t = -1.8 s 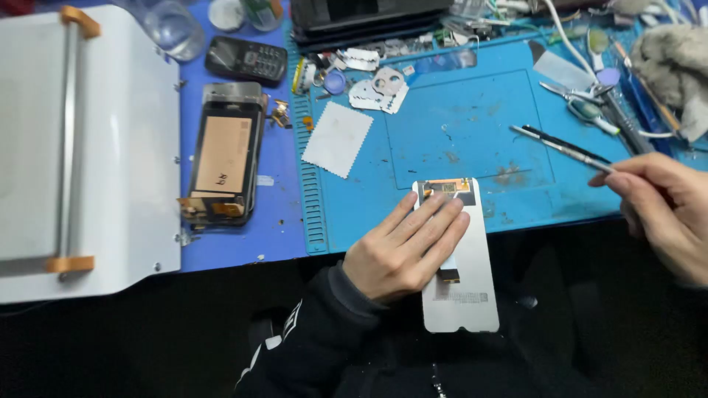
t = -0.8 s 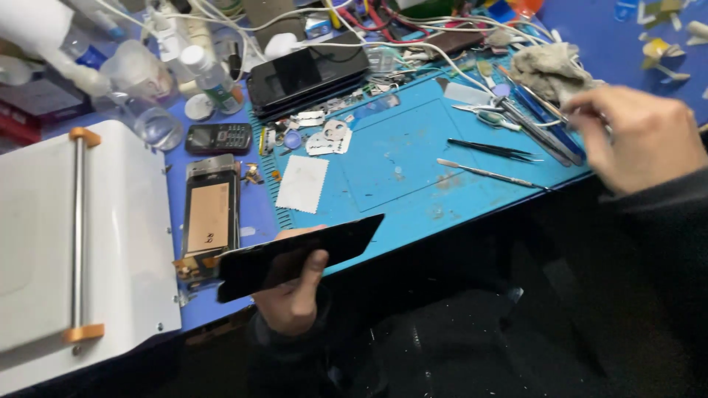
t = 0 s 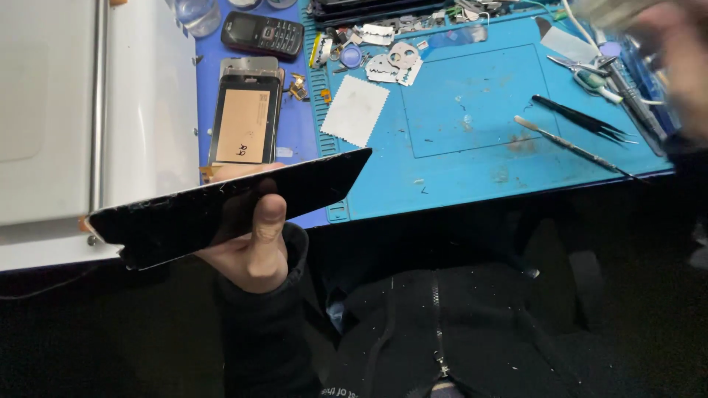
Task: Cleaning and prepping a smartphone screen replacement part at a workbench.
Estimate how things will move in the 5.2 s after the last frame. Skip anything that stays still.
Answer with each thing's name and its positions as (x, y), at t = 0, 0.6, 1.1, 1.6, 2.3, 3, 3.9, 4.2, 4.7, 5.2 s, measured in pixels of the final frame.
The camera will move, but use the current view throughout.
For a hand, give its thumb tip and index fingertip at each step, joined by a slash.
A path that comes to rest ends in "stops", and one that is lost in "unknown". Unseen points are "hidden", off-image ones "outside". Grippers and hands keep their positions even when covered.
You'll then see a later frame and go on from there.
smartphone screen panel: (230, 210) (198, 206) (221, 201) (227, 205) (274, 209) (299, 205) (297, 198) (326, 204) (335, 199) (324, 198)
dirty beige rag: (627, 149) (597, 222) (632, 230) (689, 253) (564, 114) hidden (707, 309) (580, 96) (551, 49) (562, 137)
black tweezers: (583, 119) (583, 119) (583, 119) (583, 119) (583, 119) (621, 62) (630, 43) stops
left hand: (276, 195)/(238, 170) (262, 192)/(255, 174) (279, 188)/(266, 170) (282, 193)/(259, 172) (329, 190)/(312, 171) (342, 193)/(329, 169) (342, 185)/(331, 161) (368, 197)/(366, 175) (372, 193)/(369, 172) (360, 191)/(357, 170)

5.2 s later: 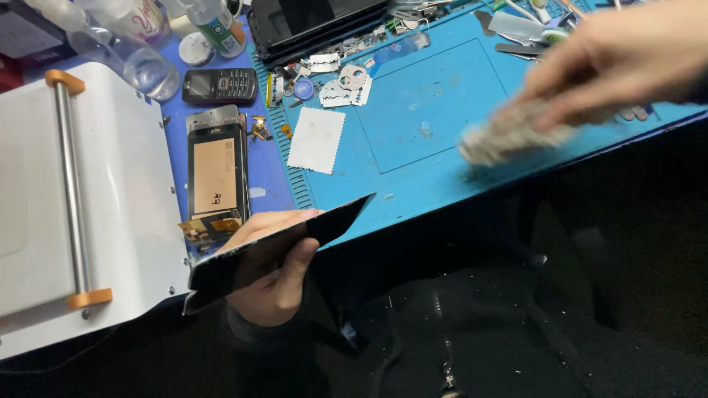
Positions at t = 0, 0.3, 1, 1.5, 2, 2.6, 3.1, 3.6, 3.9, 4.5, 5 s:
smartphone screen panel: (277, 253) (276, 251) (281, 249) (264, 248) (284, 249) (291, 247) (346, 234) (455, 172) (469, 157) (436, 165) (446, 168)
dirty beige rag: (511, 137) (667, 307) (543, 172) (650, 162) (414, 123) (514, 126) (588, 4) (549, 62) stops
left hand: (310, 238)/(304, 219) (310, 237)/(304, 218) (316, 235)/(308, 216) (307, 233)/(299, 213) (316, 235)/(309, 216) (325, 236)/(324, 217) (369, 215)/(368, 193) (453, 187)/(488, 163) (435, 163)/(470, 136) (433, 165)/(401, 126) (444, 173)/(412, 129)
right hand: (550, 139)/(513, 131) (583, 202)/(568, 206) (600, 173)/(551, 179) (581, 142)/(567, 140) (492, 132)/(448, 129) (526, 141)/(491, 130) (603, 55)/(587, 15) (489, 136)/(471, 115) (492, 113)/(490, 108) (480, 122)/(465, 116) (484, 118)/(475, 116)

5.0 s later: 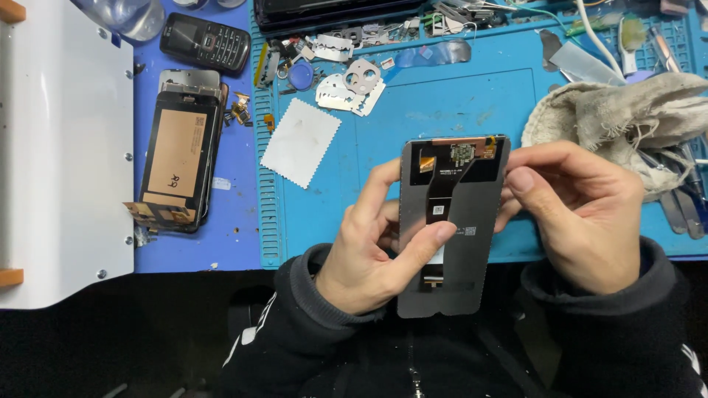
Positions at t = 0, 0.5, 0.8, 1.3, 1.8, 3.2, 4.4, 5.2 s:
smartphone screen panel: (449, 227) (455, 228) (455, 227) (449, 223) (449, 225) (441, 226) (447, 246) (426, 226)
thin metal spatula tool: hidden hidden hidden hidden hidden hidden (619, 145) (693, 128)
left hand: (444, 233)/(423, 162) (451, 233)/(432, 159) (450, 232)/(431, 156) (442, 225)/(419, 150) (443, 228)/(421, 152) (441, 228)/(416, 160) (436, 322)/(411, 190) (459, 286)/(495, 217)
right hand: (517, 173)/(506, 163) (519, 174)/(519, 179) (519, 175)/(521, 178) (530, 171)/(531, 174) (518, 172)/(516, 158) (602, 155)/(703, 92) (613, 161)/(633, 139) (633, 155)/(669, 126)

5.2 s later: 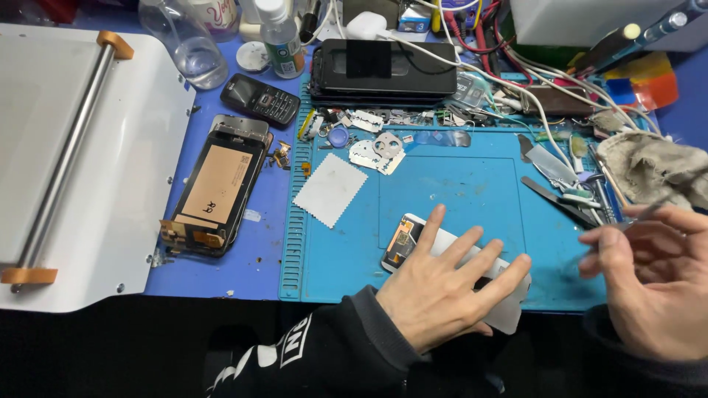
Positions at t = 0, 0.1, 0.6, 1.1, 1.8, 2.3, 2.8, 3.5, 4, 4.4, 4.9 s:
smartphone screen panel: (456, 274) (456, 269) (467, 252) (466, 260) (477, 260) stops
thin metal spatula tool: (647, 214) (628, 216) (611, 221) (592, 246) (522, 236) (541, 235) (532, 221) (501, 208) (523, 217) (539, 216) (558, 215)
left hand: (488, 327)/(520, 264) (503, 322)/(518, 258) (472, 284)/(489, 251) (447, 270)/(444, 255) (454, 281)/(443, 277) (451, 279)/(446, 271) (451, 275)/(444, 268) (460, 284)/(452, 275) (463, 280)/(449, 289) (463, 283)/(447, 292) (463, 284)/(451, 272)
right hand: (612, 227)/(633, 209) (604, 215)/(605, 206) (576, 208)/(590, 201) (585, 241)/(569, 238) (515, 244)/(509, 230) (518, 243)/(511, 247) (506, 233)/(494, 238) (474, 211)/(478, 223) (530, 198)/(533, 220) unknown

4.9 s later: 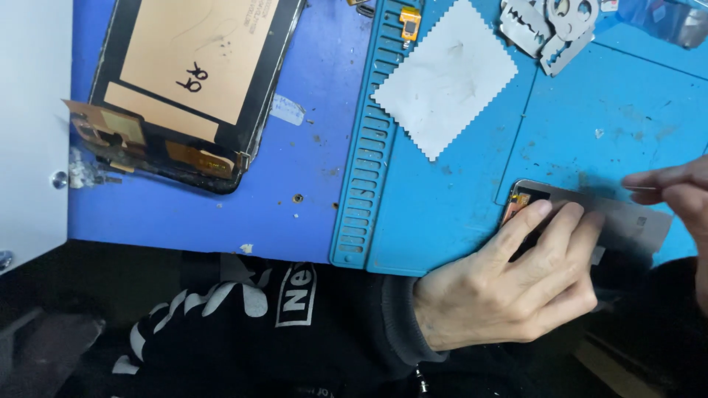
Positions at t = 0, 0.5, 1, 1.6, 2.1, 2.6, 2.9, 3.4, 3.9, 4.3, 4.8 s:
smartphone screen panel: (583, 234) (583, 234) (586, 244) (549, 272) (577, 282) (578, 266) (564, 253) stops
thin metal spatula tool: (691, 188) (698, 196) (704, 203) (614, 340) outside outside (697, 207) (677, 219) (675, 214) (673, 211) (681, 208)
left hand: (578, 277)/(565, 255) (572, 289)/(599, 251) (583, 309)/(643, 289) (608, 313)/(686, 292) (594, 299)/(623, 284) (587, 269)/(623, 245) (585, 268)/(607, 246) (583, 272)/(590, 254) (586, 270)/(582, 256) (588, 268)/(587, 254) (590, 264)/(593, 247)

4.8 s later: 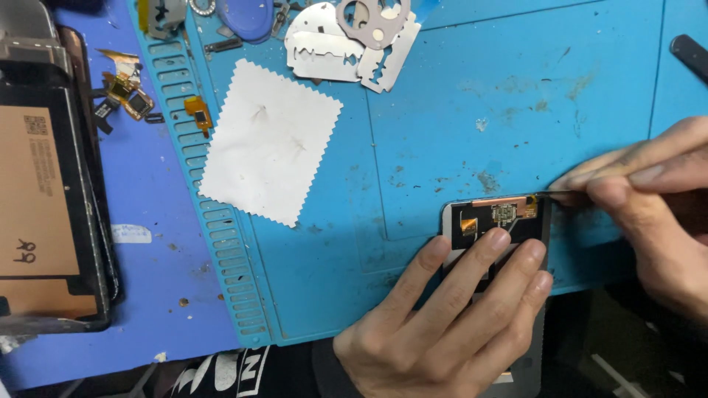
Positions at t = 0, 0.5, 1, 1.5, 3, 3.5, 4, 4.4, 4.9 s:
thin metal spatula tool: (664, 186) (674, 185) (676, 187) (677, 178) (656, 169) (640, 167) (633, 163) (605, 170) (660, 155)
left hand: (531, 302)/(530, 281) (527, 302)/(530, 275) (520, 298)/(528, 271) (521, 303)/(529, 273) (528, 308)/(519, 277) (527, 315)/(523, 277) (528, 316)/(525, 273) (525, 313)/(527, 267) (532, 307)/(531, 274)
right hand: (601, 176)/(592, 181) (604, 165)/(605, 184) (608, 166)/(622, 171) (604, 164)/(624, 165) (587, 166)/(610, 163) (548, 165)/(579, 165) (535, 164)/(559, 165) (510, 176)/(558, 154) (612, 148)/(606, 160)

